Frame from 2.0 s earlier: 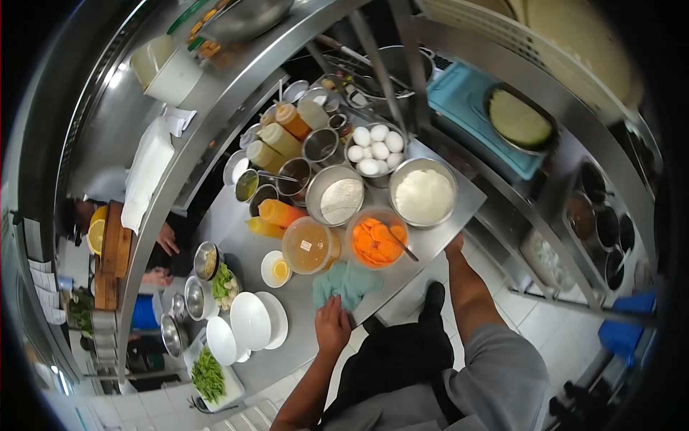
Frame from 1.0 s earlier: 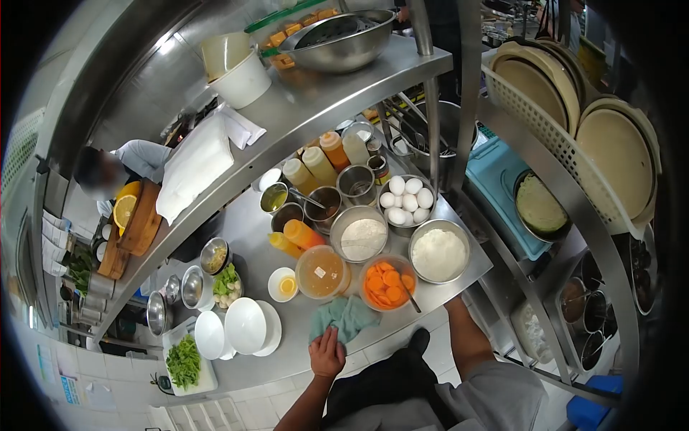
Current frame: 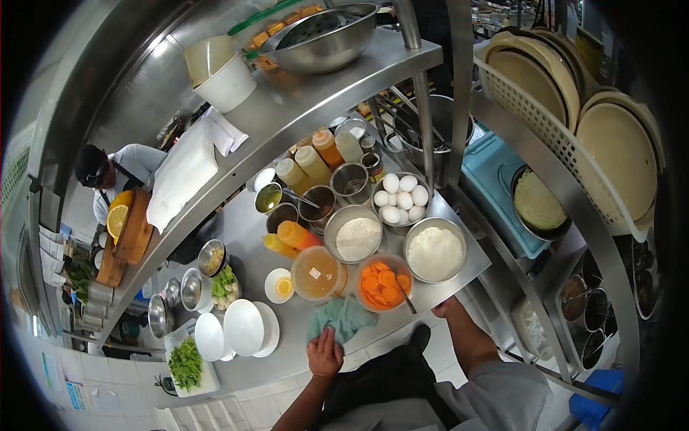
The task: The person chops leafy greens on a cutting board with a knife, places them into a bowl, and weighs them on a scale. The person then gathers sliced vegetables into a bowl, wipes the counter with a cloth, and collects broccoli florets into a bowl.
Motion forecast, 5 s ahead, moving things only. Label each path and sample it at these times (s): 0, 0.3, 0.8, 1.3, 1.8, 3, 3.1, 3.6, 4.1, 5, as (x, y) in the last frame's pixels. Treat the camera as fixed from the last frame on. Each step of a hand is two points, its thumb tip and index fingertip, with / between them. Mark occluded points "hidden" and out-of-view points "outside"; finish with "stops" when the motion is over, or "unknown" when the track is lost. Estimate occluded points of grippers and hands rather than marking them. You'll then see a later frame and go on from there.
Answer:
steel mixing bowl: hidden (426, 318) (420, 332) (323, 422) outside (168, 396) (165, 390) (171, 374) stops
chopped leafy greens: (185, 364) (185, 364) (185, 364) (185, 364) (185, 364) (185, 369) (181, 369) (171, 372) (176, 374) (169, 373)
left hand: (336, 343)/(332, 328) (336, 343)/(332, 328) (335, 350)/(327, 332) outside/(288, 429) outside (161, 400)/(165, 394) (157, 392)/(161, 386) (159, 372)/(169, 367) (160, 377)/(168, 373) (162, 373)/(171, 368)
right hand: (437, 279)/(434, 284) (430, 306)/(436, 308) (439, 335)/(439, 338) (339, 418)/(342, 419) outside/(220, 429) (178, 374)/(172, 370) (172, 372)/(166, 367) (167, 384)/(161, 377) (182, 383)/(164, 365) (164, 379)/(157, 372)

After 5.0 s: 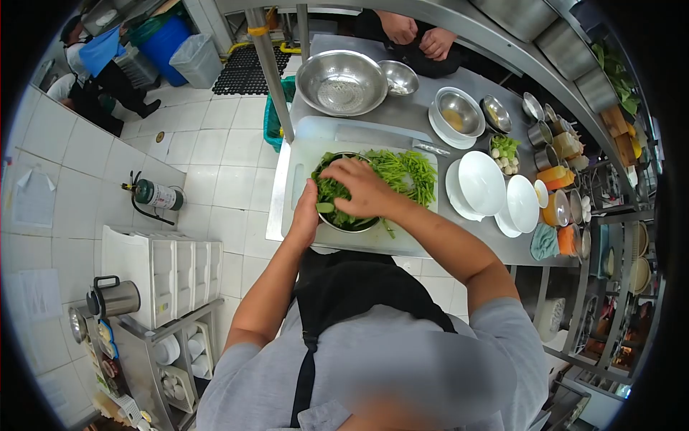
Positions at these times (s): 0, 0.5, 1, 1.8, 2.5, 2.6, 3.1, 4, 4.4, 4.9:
steel mixing bowl: (347, 194) (347, 195) (342, 193) (325, 202) (320, 201) (322, 199) (339, 198) (355, 199) stops
chopped leafy greens: (350, 187) (350, 195) (345, 190) (328, 200) (322, 199) (323, 197) (341, 196) (351, 198) stops
left hand: (309, 177)/(327, 176) (313, 178)/(323, 174) (314, 182)/(318, 172) (293, 185)/(300, 177) (285, 186)/(293, 180) (287, 184)/(296, 180) (306, 183)/(313, 176) (318, 179)/(327, 178) (317, 180)/(326, 180) (327, 189)/(329, 182)
right hand: (340, 196)/(326, 172) (349, 204)/(336, 172) (349, 195)/(353, 165) (382, 168)/(385, 142) (392, 201)/(404, 163) (387, 208)/(397, 169) (406, 184)/(404, 169) (341, 200)/(336, 171) (333, 209)/(327, 177) (397, 171)/(392, 154)

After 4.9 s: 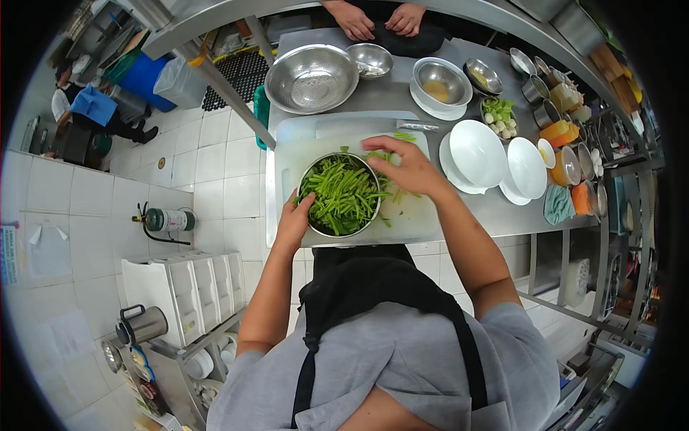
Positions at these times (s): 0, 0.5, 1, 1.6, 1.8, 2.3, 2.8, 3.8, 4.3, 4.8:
steel mixing bowl: (339, 195) (315, 203) (313, 213) (412, 273) (443, 310) (478, 387) (527, 385) (582, 363) (608, 334) (627, 312)
chopped leafy greens: (340, 194) (315, 203) (313, 212) (413, 272) (444, 311) (479, 388) (528, 385) (583, 363) (609, 334) (627, 312)
left hand: (311, 191)/(314, 183) (284, 209)/(286, 199) (281, 219)/(281, 210) (399, 271)/(407, 229) (434, 323)/(463, 294) (498, 374)/(495, 367) (540, 369)/(536, 371) (593, 353)/(588, 357) (616, 327)/(613, 328) (631, 310)/(630, 310)
right hand: (372, 162)/(366, 144) (420, 170)/(424, 148) (391, 174)/(398, 148) (435, 294)/(427, 296) (457, 340)/(450, 339) (480, 408)/(476, 407) (528, 403)/(536, 402) (580, 389)/(581, 385) (587, 381)/(586, 380) (598, 372)/(598, 370)

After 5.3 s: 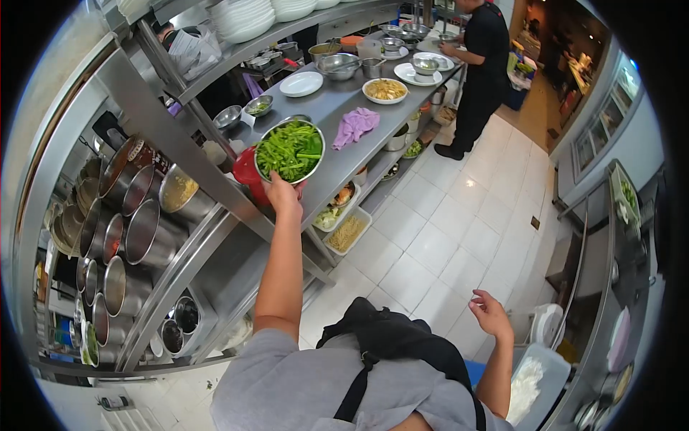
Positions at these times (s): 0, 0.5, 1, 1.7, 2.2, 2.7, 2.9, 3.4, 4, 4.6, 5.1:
steel mixing bowl: (290, 152) (255, 154) (252, 159) (259, 152) (259, 150) (327, 264) (317, 349) outside outside (139, 422) (100, 370)
chopped leafy greens: (290, 151) (255, 153) (252, 158) (257, 151) (258, 149) (326, 264) (315, 349) outside outside (138, 422) (100, 369)
left hand: (273, 168)/(272, 162) (248, 168)/(244, 172) (242, 171)/(236, 184) (241, 166)/(250, 177) (256, 168)/(259, 166) (315, 293)/(316, 288) (314, 374)/(311, 367) outside outside outside/(146, 430) (103, 380)/(106, 379)
right hand: (472, 303)/(476, 290) (465, 236)/(465, 228) (463, 200)/(460, 198) (498, 248)/(498, 253) (490, 237)/(489, 240) (438, 223)/(441, 225) (384, 247)/(391, 245) (286, 367)/(286, 359) (213, 423)/(214, 418) (197, 349)/(202, 346) (168, 333)/(172, 332)

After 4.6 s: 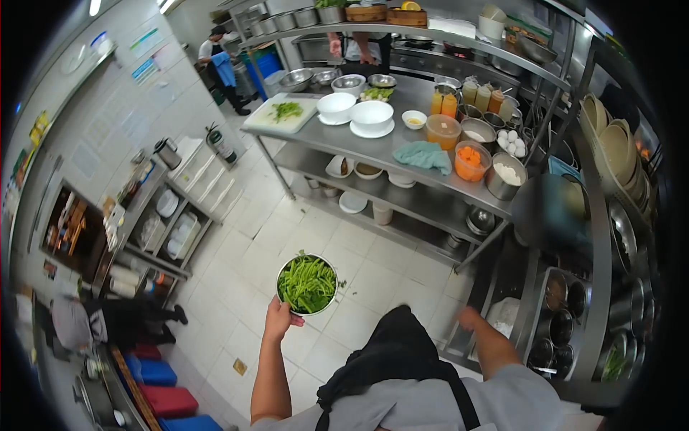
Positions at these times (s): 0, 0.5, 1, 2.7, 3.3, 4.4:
steel mixing bowl: (307, 284) (335, 166) (332, 129) stops
chopped leafy greens: (307, 283) (335, 164) (332, 127) stops
steel mixing bowl: (480, 221) (480, 221) hidden hidden hidden (398, 204)
left hand: (288, 298)/(292, 294) (320, 174)/(324, 179) (324, 137)/(325, 138) (417, 172)/(425, 156) (420, 171)/(427, 155) (387, 161)/(394, 159)
right hand: (456, 317)/(459, 320) (443, 261)/(445, 264) (442, 252)/(442, 258) (482, 223)/(482, 216) (486, 223)/(487, 219) (461, 135)/(465, 136)

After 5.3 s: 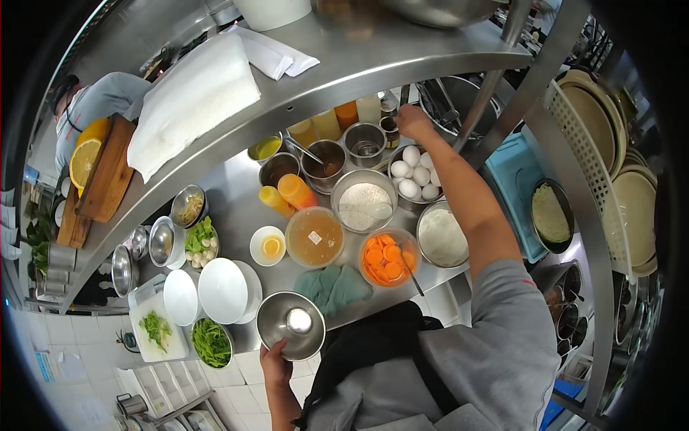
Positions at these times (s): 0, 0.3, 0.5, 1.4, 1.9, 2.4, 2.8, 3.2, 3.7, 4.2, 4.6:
steel mixing bowl: (291, 326) (288, 319) (288, 314) (339, 218) (362, 150) (376, 149) (373, 160) (378, 165) (382, 169) (383, 173) (383, 175)
metal spoon: hidden (401, 125) (403, 126) (405, 126) (400, 116) (387, 152) (382, 162) (389, 167) (397, 173) stops
left hand: (283, 338)/(275, 323) (278, 331)/(271, 316) (274, 325)/(270, 309) (309, 218)/(312, 212) (341, 144)/(337, 145) (341, 140)/(346, 140) (338, 147)/(345, 145) (342, 152)/(346, 151) (346, 156)/(348, 149) (349, 157)/(349, 151) (351, 158)/(353, 155)
right hand: (395, 115)/(403, 115) (404, 119)/(406, 126) (411, 120)/(411, 125) (414, 121)/(415, 130) (416, 115)/(414, 123) (420, 151)/(414, 147) (420, 165)/(412, 160) (423, 168)/(421, 166) (429, 181)/(429, 179) (432, 187)/(427, 183) (427, 180)/(424, 178)

